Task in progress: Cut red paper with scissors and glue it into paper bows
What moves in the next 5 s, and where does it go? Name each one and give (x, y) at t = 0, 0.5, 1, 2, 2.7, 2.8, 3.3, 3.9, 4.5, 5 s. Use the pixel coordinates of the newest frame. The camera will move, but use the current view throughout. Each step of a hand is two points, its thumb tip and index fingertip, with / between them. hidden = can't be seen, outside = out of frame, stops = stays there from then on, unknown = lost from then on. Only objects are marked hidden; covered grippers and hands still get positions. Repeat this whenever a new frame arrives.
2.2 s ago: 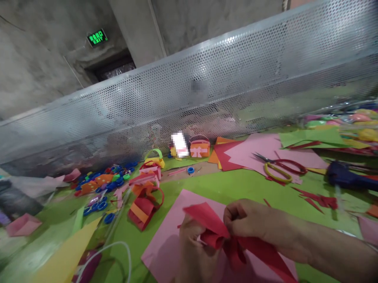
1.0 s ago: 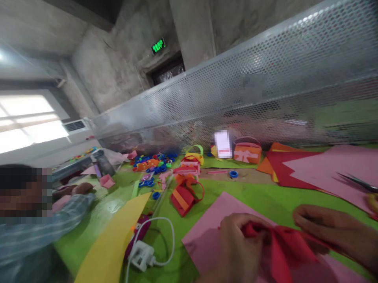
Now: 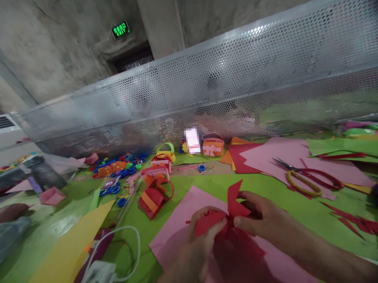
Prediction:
red paper bow: (235, 230) (242, 232) (242, 239) (239, 228) (243, 243) (242, 239) (246, 243) (243, 243) (246, 241) (248, 235)
pointed red paper offcut: (210, 222) (221, 214) (216, 215) hidden (212, 212) (211, 209) (202, 199) (207, 203) (177, 192) (177, 198)
left hand: (229, 217)/(223, 217) (208, 193)/(227, 214) (227, 223)/(214, 204) unknown
right hand: (233, 219)/(230, 208) (248, 225)/(245, 217) (244, 229)/(239, 221) (237, 220)/(231, 193) (244, 238)/(223, 212) (243, 237)/(225, 209) (247, 242)/(226, 209) (244, 245)/(234, 230) (238, 236)/(241, 226) (241, 232)/(233, 218)

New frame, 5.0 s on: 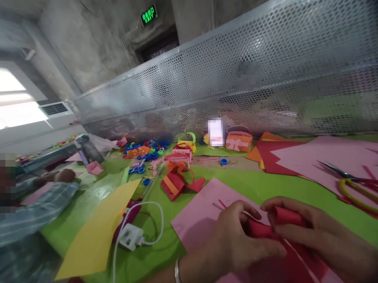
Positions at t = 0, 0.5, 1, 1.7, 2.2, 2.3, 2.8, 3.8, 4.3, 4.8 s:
red paper bow: (275, 233) (273, 231) (262, 221) (262, 231) (258, 228) (256, 227) (254, 229) (256, 223) (241, 197) (280, 246)
left hand: (284, 254)/(261, 220) (276, 242)/(267, 230) (255, 217)/(252, 208) (258, 234)/(252, 208) (251, 222)/(244, 203) (249, 219)/(243, 202) (261, 221)/(250, 206) (262, 217)/(250, 203) (241, 200)/(231, 186) (271, 241)/(269, 220)
right hand: (268, 227)/(257, 213) (273, 228)/(258, 210) (268, 232)/(256, 211) (263, 222)/(251, 202) (278, 187)/(270, 192) (283, 187)/(280, 196) (269, 215)/(267, 227) (274, 215)/(263, 217) (335, 190)/(353, 218) (291, 186)/(292, 193)

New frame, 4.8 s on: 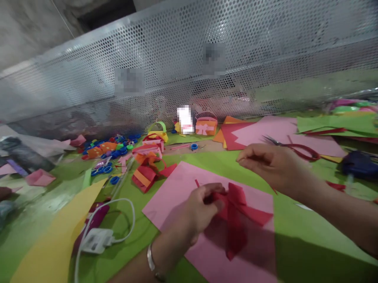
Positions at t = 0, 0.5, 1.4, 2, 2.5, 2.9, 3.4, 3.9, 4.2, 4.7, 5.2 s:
red paper bow: (234, 209) (230, 247) stops
small red paper strip: (197, 184) (216, 185) (198, 190) (195, 189) (205, 193) (204, 197) (209, 204) (207, 201) (208, 204) (209, 208) (213, 211)
left hand: (228, 207)/(227, 191) (216, 184)/(213, 175) (216, 196)/(203, 179) (195, 177)/(197, 181) (217, 188)/(215, 182) (220, 198)/(228, 178) (220, 196)/(206, 165) (224, 207)/(216, 166) (214, 205)/(223, 172) (222, 207)/(213, 165) (210, 204)/(225, 172)
right hand: (238, 160)/(240, 166) (233, 194)/(232, 200) (225, 188)/(232, 196) (229, 179)/(222, 180) (220, 185)/(219, 190) (214, 178)/(226, 190) (213, 194)/(209, 193) (218, 173)/(224, 185) (221, 178)/(223, 185) (219, 174)/(220, 180) (225, 179)/(224, 182)

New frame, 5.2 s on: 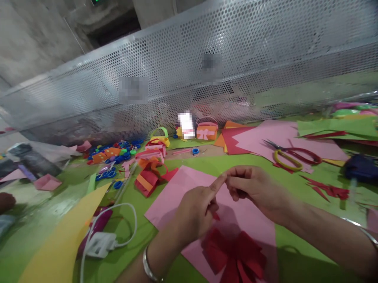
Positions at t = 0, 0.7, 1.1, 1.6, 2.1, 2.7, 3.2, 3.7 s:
small red paper strip: (214, 215) (214, 212) (215, 214) (215, 213) (208, 206) (208, 206) (208, 206) hidden
left hand: (212, 208)/(225, 176) (222, 208)/(214, 177) (225, 210)/(213, 176) (220, 205)/(214, 176) (210, 185)/(209, 175) (215, 193)/(213, 184) (209, 188)/(214, 192) (216, 195)/(218, 200)
right hand: (225, 182)/(224, 185) (218, 200)/(214, 209) (223, 202)/(222, 213) (220, 201)/(218, 213) (225, 187)/(242, 196) (219, 195)/(215, 183) (241, 211)/(213, 186) (241, 216)/(210, 180)

